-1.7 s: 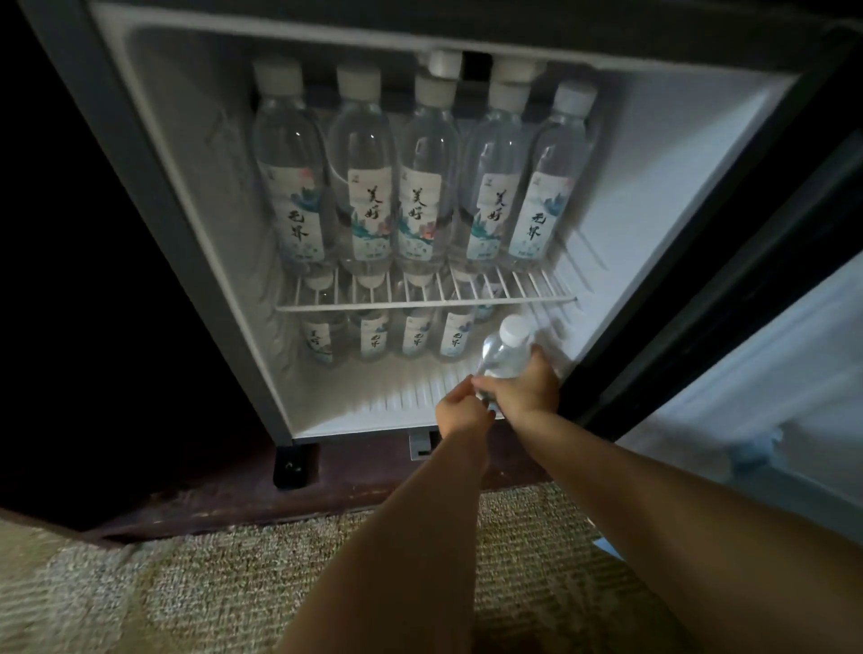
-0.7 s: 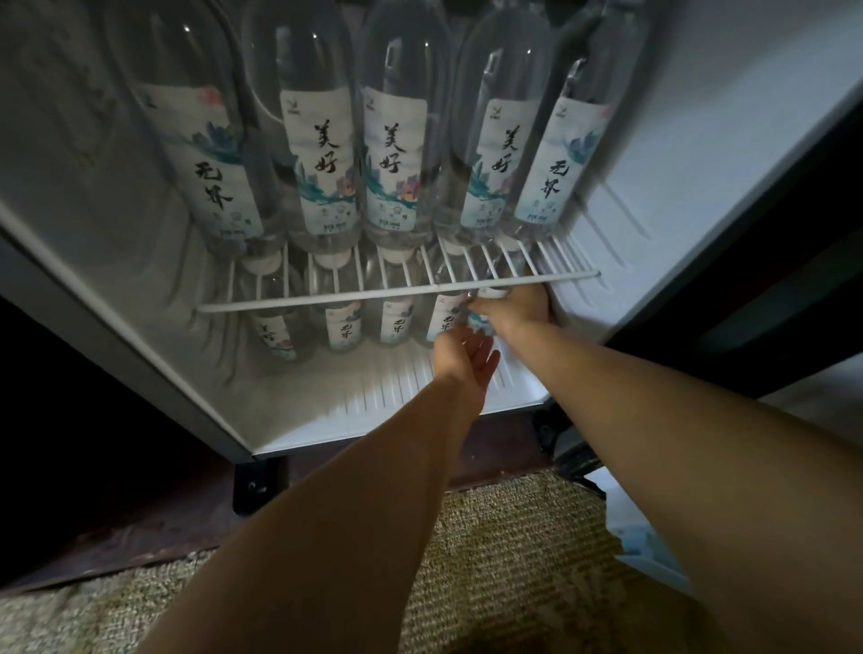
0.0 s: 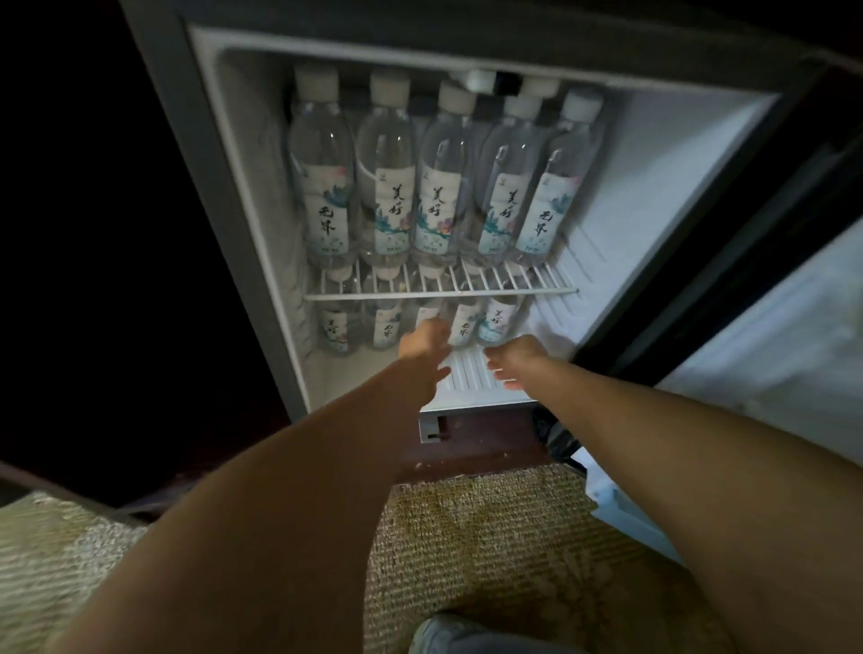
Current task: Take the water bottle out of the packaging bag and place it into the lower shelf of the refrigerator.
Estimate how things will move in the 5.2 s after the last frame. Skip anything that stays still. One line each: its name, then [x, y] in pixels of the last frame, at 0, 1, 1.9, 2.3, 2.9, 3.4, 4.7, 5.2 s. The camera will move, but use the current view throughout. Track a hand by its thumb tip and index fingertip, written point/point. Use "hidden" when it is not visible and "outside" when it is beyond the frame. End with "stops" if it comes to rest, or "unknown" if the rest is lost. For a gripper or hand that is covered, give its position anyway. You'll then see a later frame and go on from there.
left hand: [446, 328]/[457, 330] [288, 475]/[329, 435] outside unknown
right hand: [482, 349]/[489, 357] [463, 457]/[408, 487] [60, 587]/[96, 552] unknown

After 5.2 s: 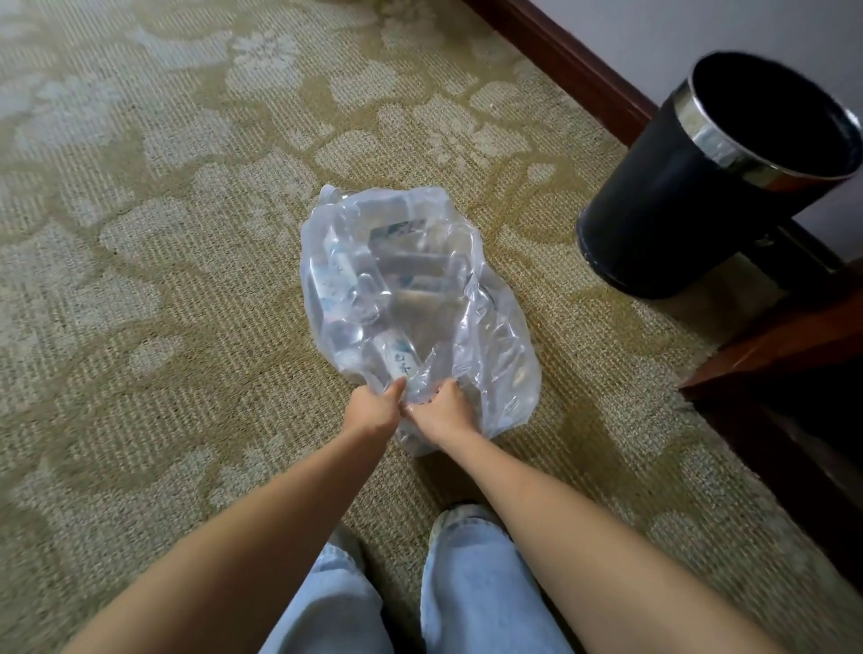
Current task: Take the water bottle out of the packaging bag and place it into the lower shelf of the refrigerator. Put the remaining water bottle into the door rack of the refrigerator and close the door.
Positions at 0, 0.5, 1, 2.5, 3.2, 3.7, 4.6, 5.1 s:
clear plastic packaging bag: [415, 310] [415, 318] [413, 324] [459, 310] stops
clear water bottle with white cap: [399, 359] [416, 377] [472, 381] hidden hidden hidden outside outside
left hand: [401, 380]/[398, 407] [401, 383]/[399, 410] [457, 377]/[450, 394] unknown
right hand: [398, 396]/[438, 387] [408, 415]/[446, 395] [458, 399]/[501, 393] unknown

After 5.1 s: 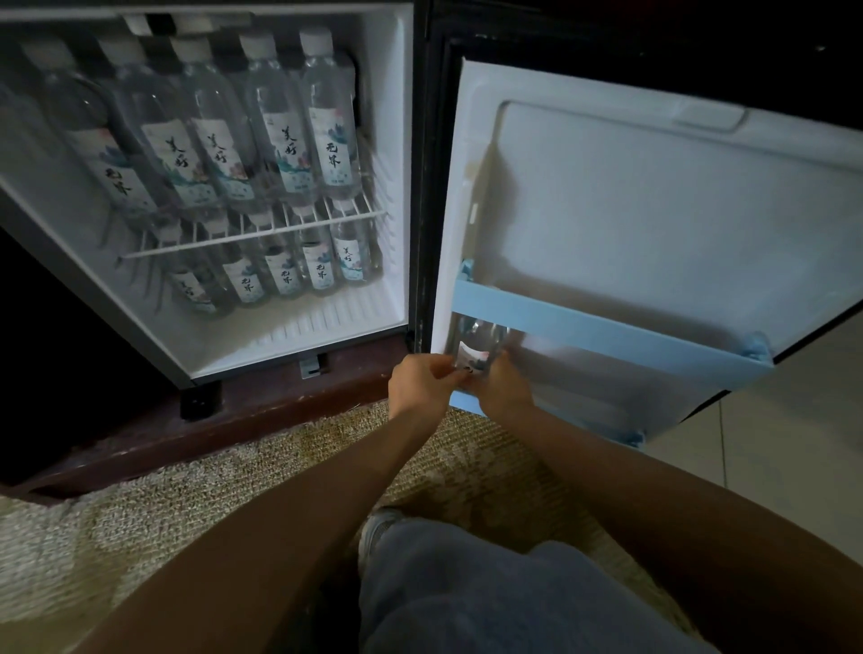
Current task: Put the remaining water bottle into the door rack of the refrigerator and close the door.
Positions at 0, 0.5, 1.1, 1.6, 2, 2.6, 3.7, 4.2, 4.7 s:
clear water bottle with white cap: [476, 345] [472, 356] [463, 381] [451, 417] hidden hidden hidden hidden hidden
left hand: [465, 371]/[451, 358] [442, 350]/[429, 325] [162, 329]/[168, 313] outside unknown
right hand: [454, 375]/[479, 358] [467, 367]/[481, 374] [165, 282]/[162, 268] outside outside outside unknown

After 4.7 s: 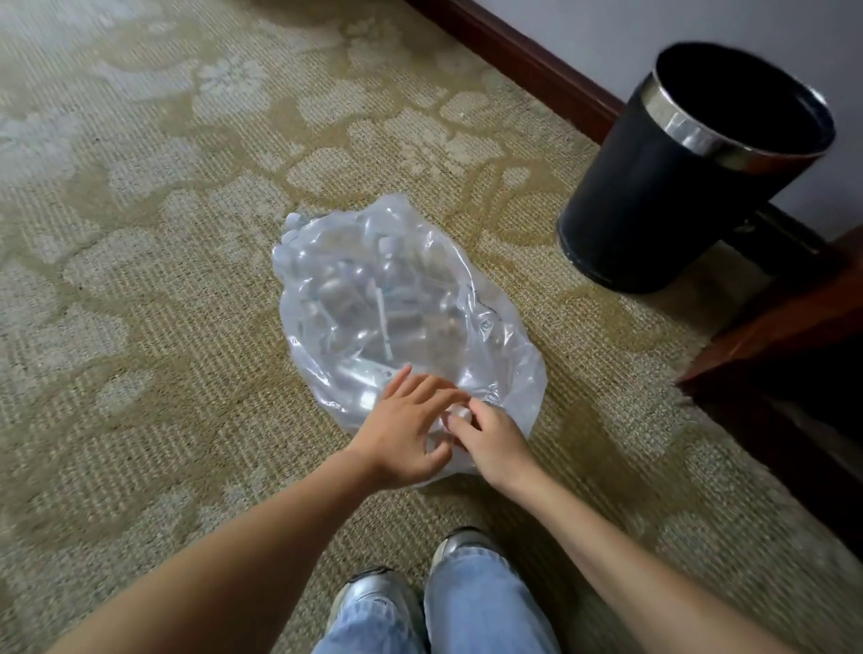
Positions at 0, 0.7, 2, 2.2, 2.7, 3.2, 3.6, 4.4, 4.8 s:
clear plastic packaging bag: [405, 324] [398, 335] [403, 359] stops
clear water bottle with white cap: [398, 388] [438, 404] [478, 317] [475, 299] hidden hidden hidden hidden hidden
left hand: [456, 440]/[471, 398] [465, 439]/[441, 389] [437, 427]/[427, 426] [428, 277]/[471, 330] outside/[748, 176] unknown
right hand: [442, 408]/[458, 422] [444, 396]/[465, 395] [524, 267]/[461, 295] [507, 240]/[435, 292] unknown

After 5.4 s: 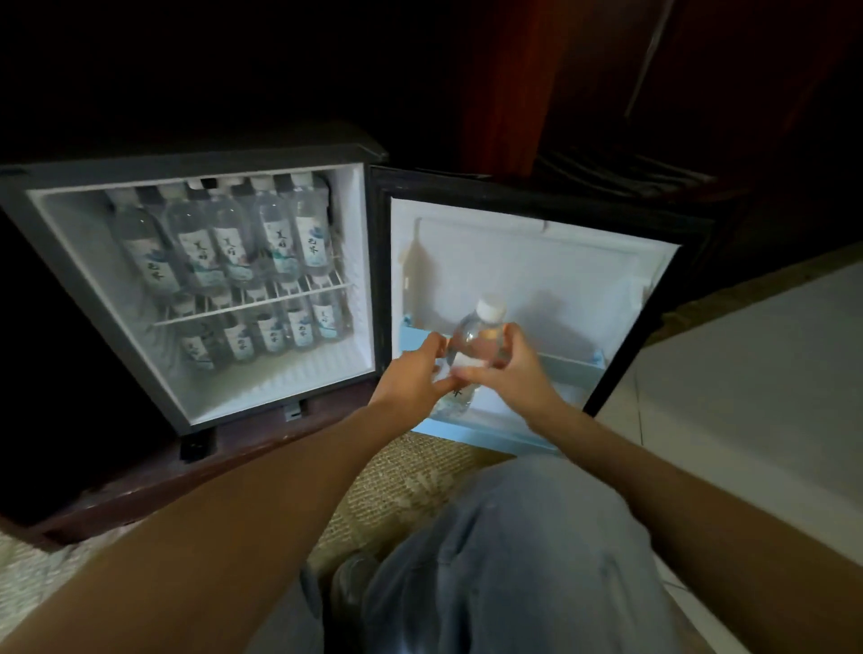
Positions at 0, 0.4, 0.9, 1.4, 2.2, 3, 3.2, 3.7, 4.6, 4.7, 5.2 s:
clear water bottle with white cap: [473, 351] [465, 384] [468, 391] [457, 388] [456, 418] hidden hidden hidden hidden hidden hidden
left hand: [467, 376]/[448, 353] [448, 399]/[441, 370] [449, 408]/[447, 396] [453, 418]/[456, 413] [376, 343]/[372, 347] unknown
right hand: [454, 371]/[481, 340] [443, 398]/[476, 368] [450, 404]/[476, 377] [443, 398]/[464, 386] [372, 365]/[375, 374] outside unknown

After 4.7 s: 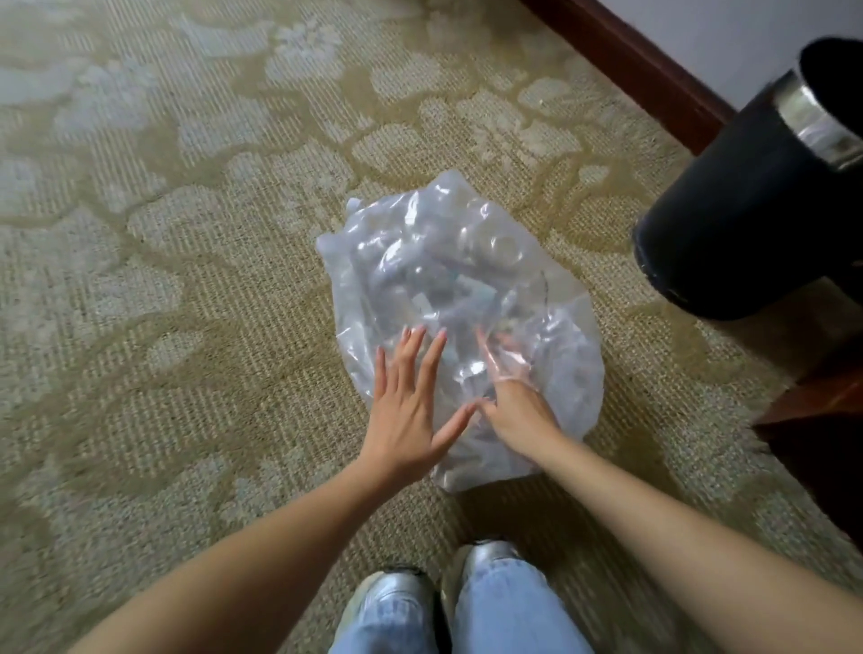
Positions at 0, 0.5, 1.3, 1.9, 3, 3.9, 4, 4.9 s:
clear plastic packaging bag: [461, 324] [445, 320] [498, 342] [532, 357] hidden hidden hidden hidden
clear water bottle with white cap: hidden hidden [474, 385] [519, 425] [560, 372] hidden hidden hidden
left hand: [476, 400]/[441, 330] [481, 428]/[465, 340] [510, 451]/[521, 397] [534, 479]/[523, 388] [568, 363]/[581, 382] unknown
right hand: [476, 395]/[473, 339] [453, 381]/[459, 359] [473, 424]/[483, 417] [531, 432]/[525, 433] [570, 418]/[541, 400] unknown

